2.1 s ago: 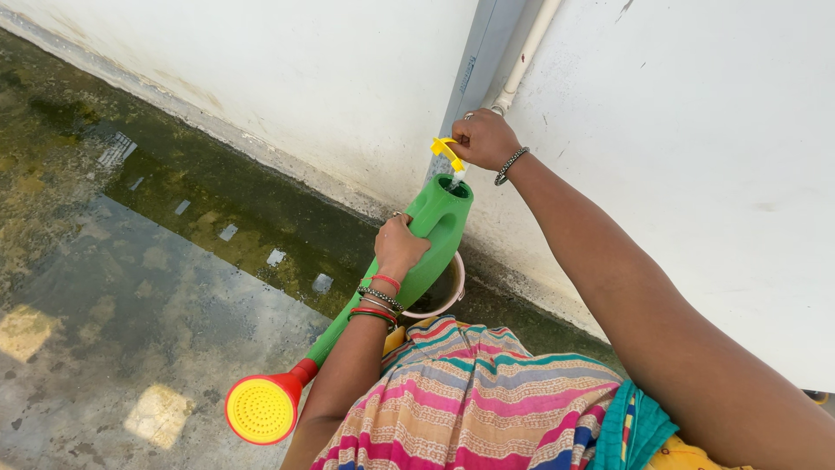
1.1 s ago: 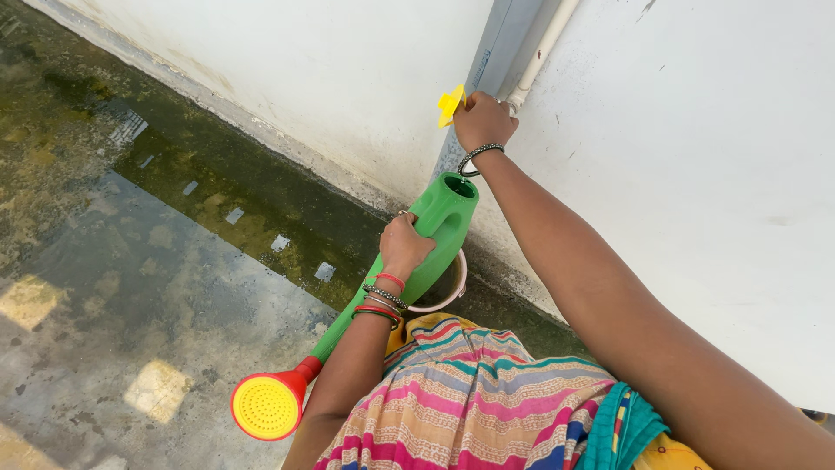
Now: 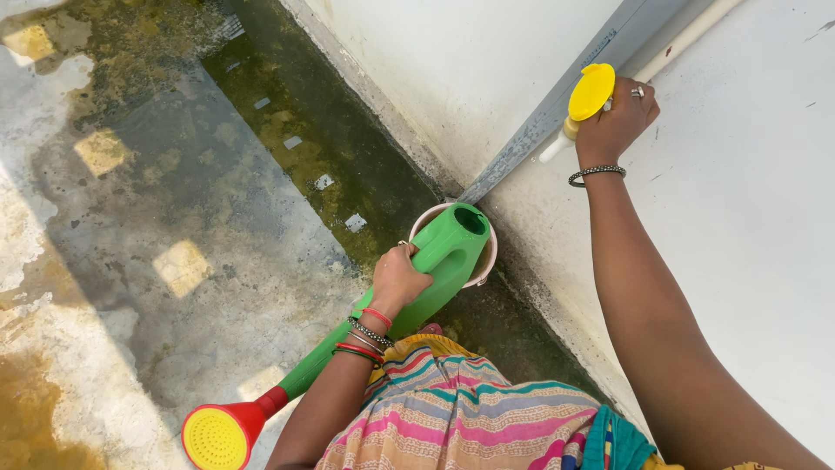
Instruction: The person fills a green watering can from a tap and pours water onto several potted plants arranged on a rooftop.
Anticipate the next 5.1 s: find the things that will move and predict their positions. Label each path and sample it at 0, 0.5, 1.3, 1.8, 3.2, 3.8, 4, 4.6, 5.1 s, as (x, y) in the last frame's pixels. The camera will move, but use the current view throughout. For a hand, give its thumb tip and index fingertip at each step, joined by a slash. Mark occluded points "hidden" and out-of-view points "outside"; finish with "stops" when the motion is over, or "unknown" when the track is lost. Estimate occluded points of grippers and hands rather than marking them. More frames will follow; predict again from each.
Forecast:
green watering can with red sprinkler head: (425, 272) (318, 341) outside outside outside outside outside outside outside
yellow watering can lid: (591, 91) (377, 264) outside outside outside outside outside outside outside
left hand: (427, 277)/(419, 256) (333, 339)/(327, 314) outside outside outside outside outside outside outside
right hand: (591, 87)/(594, 85) (375, 251)/(370, 250) outside outside outside outside outside outside outside

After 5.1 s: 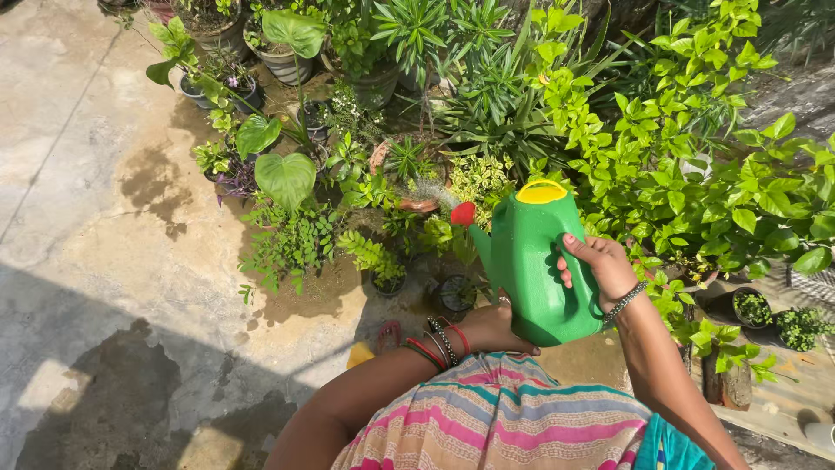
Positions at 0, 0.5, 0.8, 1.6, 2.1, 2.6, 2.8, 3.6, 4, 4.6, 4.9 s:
green watering can with red sprinkler head: (538, 264) (561, 223) (574, 175) (577, 138) (567, 131) (577, 127) (574, 125) (574, 120) (582, 118) (569, 200) (542, 265)
yellow watering can lid: (540, 192) (610, 151) (616, 90) (629, 48) (607, 44) (621, 37) (620, 37) (615, 35) (634, 32) (614, 123) (571, 191)
left hand: (535, 355)/(503, 292) (537, 305)/(506, 241) (559, 260)/(518, 212) (551, 202)/(523, 174) (547, 201)/(523, 178) (549, 192)/(530, 166) (549, 191)/(528, 167) (549, 190)/(530, 167) (555, 185)/(532, 160) (546, 270)/(527, 240) (531, 315)/(524, 328)
right hand: (567, 239)/(566, 256) (600, 208)/(594, 213) (612, 163)/(603, 155) (608, 118)/(609, 115) (596, 115)/(595, 114) (596, 111)/(599, 109) (598, 109)/(600, 107) (593, 109)/(597, 105) (605, 105)/(610, 102) (595, 193)/(597, 193) (568, 244)/(569, 248)

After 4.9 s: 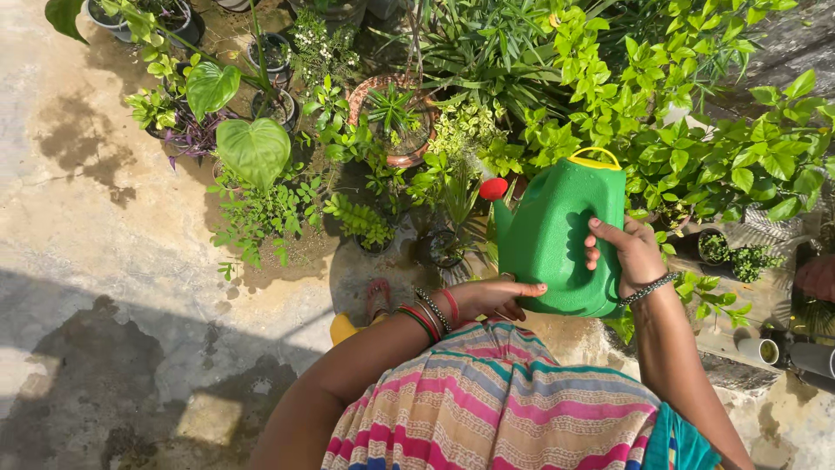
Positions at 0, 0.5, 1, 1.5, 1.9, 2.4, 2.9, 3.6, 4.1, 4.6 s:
green watering can with red sprinkler head: (558, 239) (536, 302) (521, 317) (500, 344) (478, 370) (454, 378) (413, 365) (337, 301) (327, 274) (306, 281)
yellow watering can lid: (594, 161) (529, 239) (496, 264) (472, 293) (457, 311) (440, 319) (393, 305) (293, 243) (286, 223) (278, 222)
left hand: (546, 289)/(532, 296) (524, 327)/(499, 305) (514, 346)/(505, 323) (489, 364)/(485, 347) (465, 391)/(459, 364) (440, 408)/(435, 357) (405, 404)/(385, 344) (345, 348)/(315, 294) (327, 322)/(310, 277) (288, 317)/(302, 291)
right hand: (593, 223)/(593, 226) (557, 306)/(557, 302) (532, 320)/(533, 316) (510, 349)/(511, 344) (492, 374)/(489, 367) (460, 381)/(464, 373) (421, 372)/(423, 368) (340, 298)/(345, 293) (329, 278)/(335, 271) (311, 281)/(317, 278)

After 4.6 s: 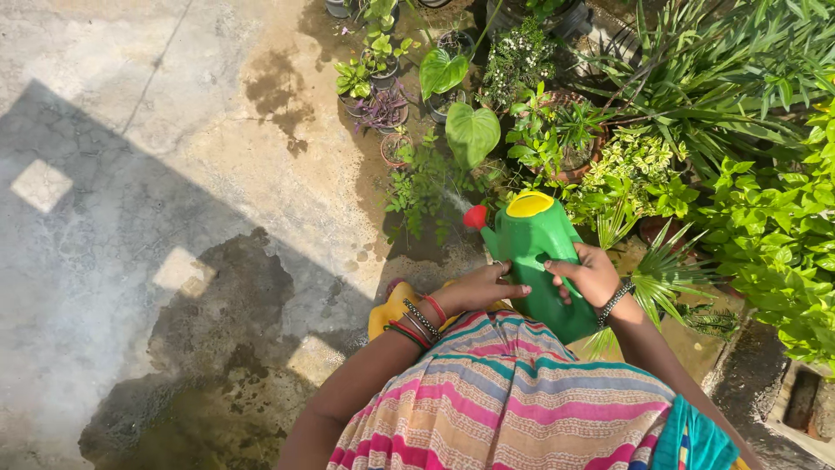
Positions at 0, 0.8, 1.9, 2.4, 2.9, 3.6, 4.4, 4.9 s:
green watering can with red sprinkler head: (539, 264) (481, 204) (705, 256) (714, 242) (712, 226) (573, 109) (508, 112) (501, 122)
yellow watering can lid: (528, 205) (472, 128) (797, 170) (783, 164) (764, 143) (634, 16) (534, 17) (524, 29)
left hand: (526, 291)/(515, 272) (476, 243)/(449, 200) (633, 331)/(650, 255) (666, 339)/(675, 255) (665, 327)/(664, 241) (523, 216)/(525, 172) (487, 212)/(493, 180) (474, 203)/(484, 205)
right hand: (550, 265)/(550, 264) (490, 195)/(496, 198) (772, 264)/(763, 273) (767, 235)/(760, 243) (753, 217)/(744, 226) (624, 80)/(620, 96) (537, 75)/(540, 89) (526, 101)/(528, 116)

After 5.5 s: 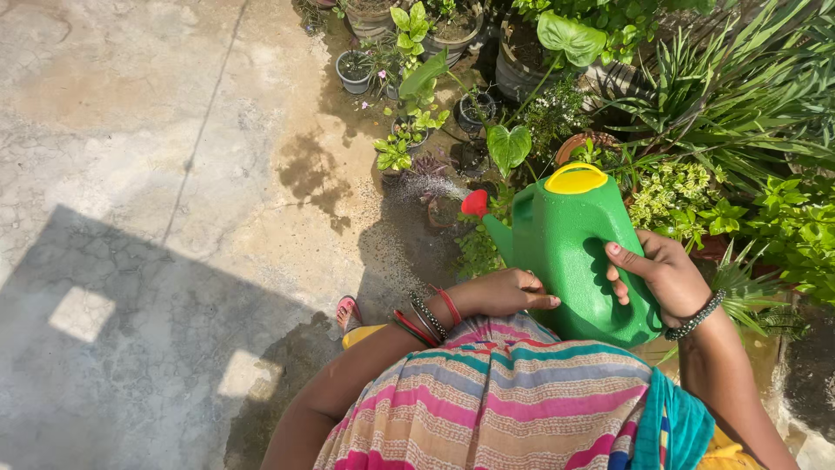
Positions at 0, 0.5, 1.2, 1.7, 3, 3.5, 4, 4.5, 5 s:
green watering can with red sprinkler head: (577, 257) (471, 257) (445, 215) (445, 187) (386, 142) (485, 54) (517, 42) outside outside
yellow watering can lid: (575, 179) (495, 181) (457, 144) (444, 130) (440, 75) outside outside outside outside
left hand: (553, 305)/(541, 306) (454, 311)/(461, 267) (425, 249)/(434, 239) (431, 216)/(431, 226) (320, 146)/(369, 147) (402, 129)/(450, 103) (455, 113)/(480, 96) (449, 70)/(471, 62) outside
right hand: (612, 247)/(611, 256) (507, 242)/(507, 249) (469, 203)/(474, 214) (459, 184)/(463, 190) (423, 140)/(424, 154) (507, 43)/(510, 58) (536, 30)/(536, 47) outside outside

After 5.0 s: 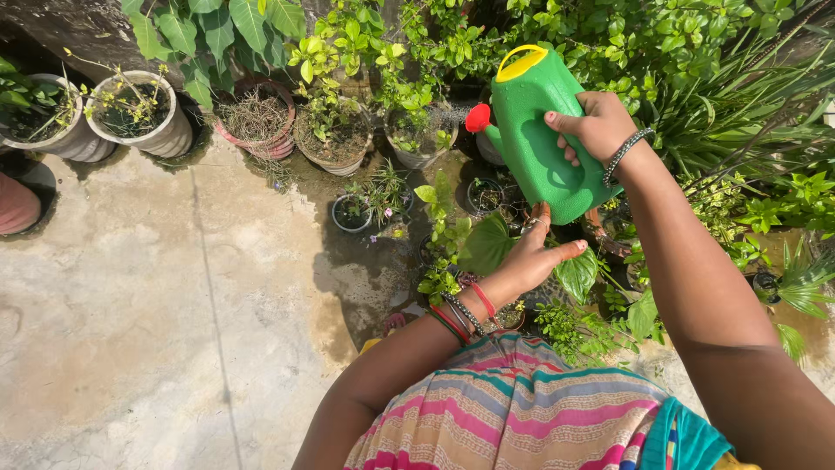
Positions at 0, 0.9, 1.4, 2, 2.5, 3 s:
green watering can with red sprinkler head: (545, 134) (532, 165) (474, 193) (432, 195) (432, 211) (472, 344)
yellow watering can lid: (521, 63) (544, 93) (446, 137) (410, 136) (453, 150) (536, 339)
left hand: (582, 245)/(543, 194) (560, 257)/(531, 218) (522, 260)/(522, 246) (469, 246)/(460, 231) (454, 266)/(435, 243) (447, 393)/(442, 353)
right hand: (547, 119)/(555, 125) (561, 162)/(565, 167) (481, 185)/(490, 187) (437, 173)/(448, 181) (461, 205)/(464, 215) (515, 396)/(511, 395)

